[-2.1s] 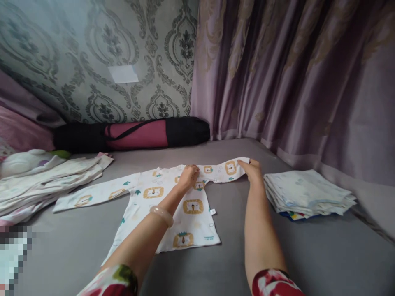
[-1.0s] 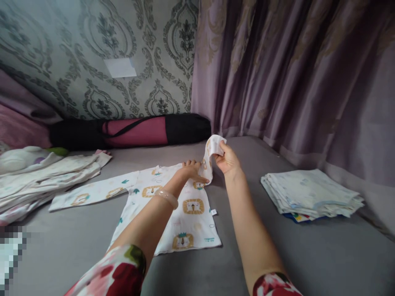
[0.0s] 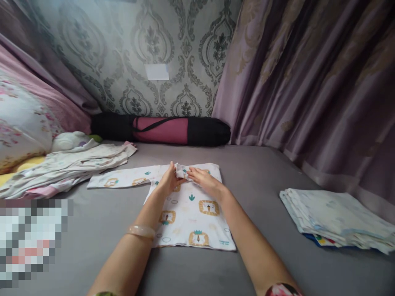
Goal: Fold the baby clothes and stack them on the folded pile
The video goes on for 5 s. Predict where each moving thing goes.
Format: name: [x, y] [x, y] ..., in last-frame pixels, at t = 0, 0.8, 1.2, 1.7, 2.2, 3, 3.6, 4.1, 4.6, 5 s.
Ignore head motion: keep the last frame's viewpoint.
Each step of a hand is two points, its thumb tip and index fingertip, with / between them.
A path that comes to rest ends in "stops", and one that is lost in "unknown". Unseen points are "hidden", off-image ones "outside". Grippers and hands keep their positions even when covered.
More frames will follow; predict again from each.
left hand: [176, 160]/[184, 167] [178, 168]/[176, 164] [174, 169]/[173, 165] [169, 172]/[168, 161] [168, 174]/[173, 168] [170, 175]/[173, 173] [167, 176]/[170, 172] [167, 175]/[170, 170] [167, 171]/[168, 168] [166, 169]/[167, 167]
right hand: [192, 167]/[190, 168] [236, 157]/[227, 158] [217, 164]/[213, 161] [202, 174]/[208, 167] [202, 175]/[208, 168] [199, 172]/[208, 166] unknown

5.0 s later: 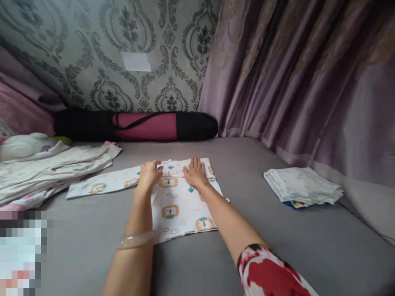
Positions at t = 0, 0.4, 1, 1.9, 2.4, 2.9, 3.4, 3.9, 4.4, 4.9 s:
white lion-print baby shirt: [183, 196] [182, 195] [184, 195] [180, 194] [177, 198] [177, 198] [176, 198] stops
left hand: [160, 166]/[161, 164] [161, 167]/[161, 166] [161, 167]/[160, 166] [155, 171]/[158, 167] [152, 175]/[156, 167] [128, 173]/[127, 170] [109, 181]/[91, 184] [85, 187]/[72, 185] [93, 141]/[96, 138] [122, 133]/[115, 134]

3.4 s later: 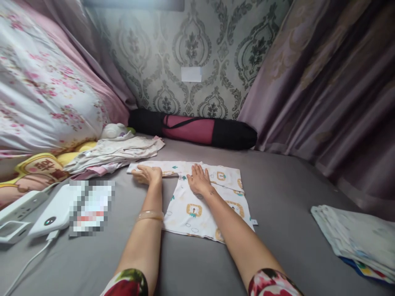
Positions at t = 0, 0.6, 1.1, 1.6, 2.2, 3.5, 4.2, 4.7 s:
white lion-print baby shirt: [201, 201] [201, 198] [201, 198] [200, 198] [211, 201] stops
left hand: [153, 168]/[142, 167] [138, 168]/[131, 164] [151, 135]/[153, 133] [172, 133]/[167, 133] [205, 141]/[208, 142] [188, 177]/[183, 176] [192, 167]/[197, 165] [201, 171]/[196, 164]
right hand: [188, 175]/[193, 166] [184, 168]/[184, 167] [178, 174]/[184, 166] [174, 180]/[184, 161] [230, 164]/[216, 165] [230, 176]/[232, 168] [220, 170]/[219, 163] [208, 176]/[210, 168]

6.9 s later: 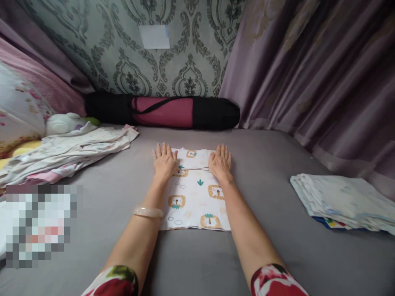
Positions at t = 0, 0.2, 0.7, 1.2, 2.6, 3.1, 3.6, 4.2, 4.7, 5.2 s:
white lion-print baby shirt: [194, 186] [194, 186] [195, 187] [195, 187] [195, 185] [194, 191] [195, 192] [194, 192] [194, 181] [195, 169]
left hand: [176, 153]/[169, 148] [175, 155]/[168, 150] [188, 156]/[182, 148] [191, 159]/[190, 151] [181, 174]/[177, 160] [188, 224]/[195, 202] [144, 233]/[156, 220] [143, 226]/[149, 228] [147, 189]/[149, 189] [161, 157]/[163, 157]
right hand: [213, 155]/[219, 148] [215, 157]/[221, 152] [203, 156]/[206, 148] [194, 159]/[195, 151] [211, 179]/[211, 165] [202, 240]/[190, 218] [239, 248]/[226, 232] [246, 231]/[234, 231] [243, 195]/[237, 194] [231, 160]/[229, 157]

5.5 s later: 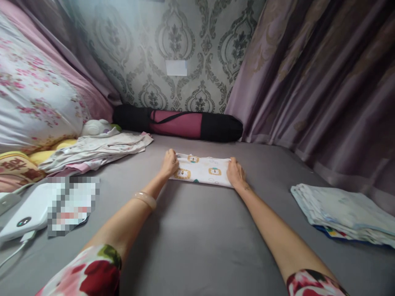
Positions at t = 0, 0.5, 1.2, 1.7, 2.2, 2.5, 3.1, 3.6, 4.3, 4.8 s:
left hand: [175, 157]/[177, 155] [176, 157]/[177, 155] [172, 163]/[168, 160] [176, 165]/[173, 163] [200, 167]/[197, 159] [200, 167]/[197, 160] [195, 164]/[193, 157] [198, 165]/[198, 158] [195, 165]/[192, 158] [190, 162]/[183, 157]
right hand: [231, 163]/[229, 160] [230, 161]/[229, 161] [230, 168]/[233, 167] [230, 169]/[231, 169] [203, 166]/[202, 159] [203, 166]/[203, 159] [197, 166]/[197, 159] [201, 166]/[202, 158] [206, 166]/[208, 159] [211, 165]/[215, 159]

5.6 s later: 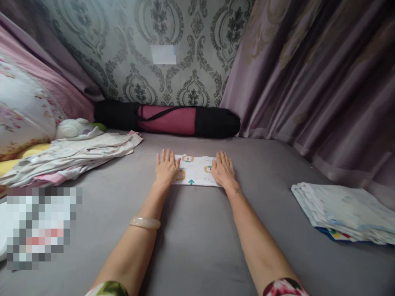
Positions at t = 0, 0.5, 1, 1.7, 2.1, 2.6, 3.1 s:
left hand: [178, 161]/[172, 155] [183, 163]/[177, 155] [189, 165]/[187, 158] [162, 150]/[167, 157] [159, 152]/[165, 158] [165, 156]/[168, 153] [181, 163]/[181, 159]
right hand: [214, 163]/[218, 156] [211, 163]/[214, 156] [202, 166]/[204, 157] [188, 166]/[191, 158] [174, 164]/[180, 156] [182, 163]/[187, 155] [203, 166]/[206, 158]

